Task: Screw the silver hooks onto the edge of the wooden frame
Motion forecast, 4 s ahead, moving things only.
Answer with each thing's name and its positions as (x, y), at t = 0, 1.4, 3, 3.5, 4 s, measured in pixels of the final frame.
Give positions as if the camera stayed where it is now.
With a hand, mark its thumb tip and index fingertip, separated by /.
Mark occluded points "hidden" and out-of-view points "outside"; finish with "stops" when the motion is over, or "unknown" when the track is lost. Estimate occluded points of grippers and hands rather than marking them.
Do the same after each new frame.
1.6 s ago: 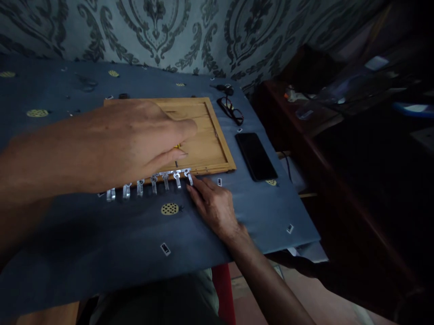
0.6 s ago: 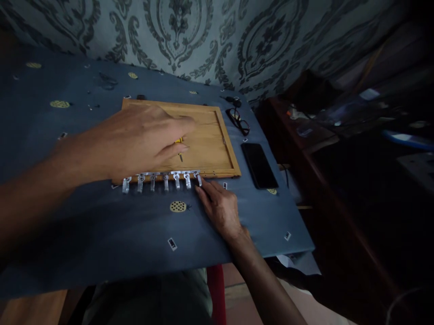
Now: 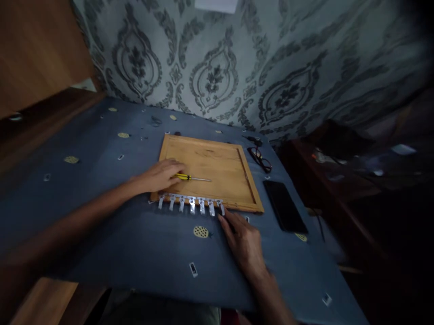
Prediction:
left hand: (180, 178)/(182, 177) (137, 151)/(134, 139) unknown

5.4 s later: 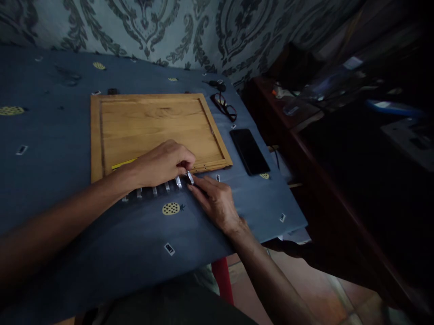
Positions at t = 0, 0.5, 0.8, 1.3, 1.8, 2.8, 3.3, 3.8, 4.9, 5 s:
yellow and black screwdriver: (123, 164) (123, 164) (123, 164) (123, 164) (123, 164) (123, 164) (123, 164) (138, 161) (189, 166) (189, 167)
left hand: (183, 170)/(184, 178) (183, 169)/(185, 178) (181, 171)/(185, 179) (182, 171)/(186, 178) (183, 171)/(185, 178) (177, 163)/(183, 169) (95, 123)/(106, 123) (128, 167)/(126, 165) (187, 144)/(182, 144) (187, 145)/(182, 143)

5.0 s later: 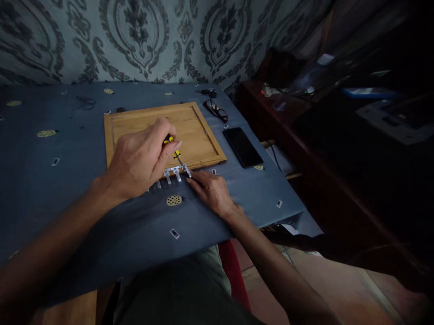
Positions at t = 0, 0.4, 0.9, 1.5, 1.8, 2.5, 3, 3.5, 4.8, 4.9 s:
yellow and black screwdriver: (176, 153) (175, 154) (175, 153) (176, 154) (175, 153) (177, 155) (178, 152) (190, 136) stops
left hand: (176, 141)/(174, 141) (178, 143)/(176, 145) (178, 144)/(176, 144) (182, 147)/(176, 144) (180, 144)/(175, 144) (181, 147)/(179, 146) (179, 143)/(183, 140) (198, 139)/(188, 141) (191, 142)/(190, 142) (190, 141)/(189, 140)

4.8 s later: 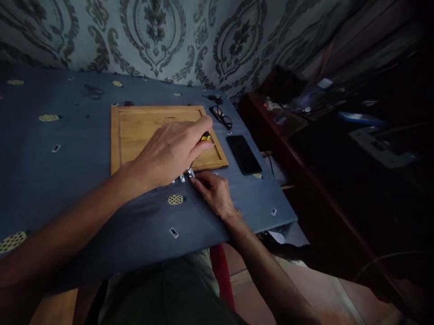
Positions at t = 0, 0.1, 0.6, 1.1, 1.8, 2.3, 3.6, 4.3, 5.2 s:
yellow and black screwdriver: (205, 138) (205, 137) (203, 137) (204, 136) (206, 137) (210, 138) hidden (214, 140) (207, 140)
left hand: (203, 144)/(202, 143) (203, 142)/(202, 142) (202, 141)/(199, 140) (201, 140)/(201, 138) (202, 141)/(202, 142) (208, 141)/(210, 139) (218, 145)/(214, 146) (213, 143)/(211, 143) (210, 141)/(213, 145)

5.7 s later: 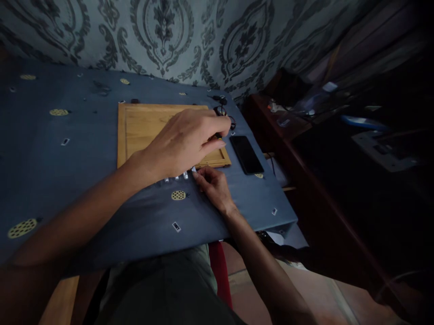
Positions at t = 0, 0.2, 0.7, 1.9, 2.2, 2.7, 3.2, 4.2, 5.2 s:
yellow and black screwdriver: hidden hidden hidden (204, 159) (205, 158) (208, 145) (212, 137) (201, 147) (199, 143)
left hand: (217, 140)/(218, 144) (216, 139)/(217, 144) (216, 139)/(215, 145) (208, 141)/(220, 137) (217, 143)/(222, 139) (212, 140)/(216, 138) (214, 141)/(217, 144) (209, 136)/(209, 136) (202, 131)/(211, 129)

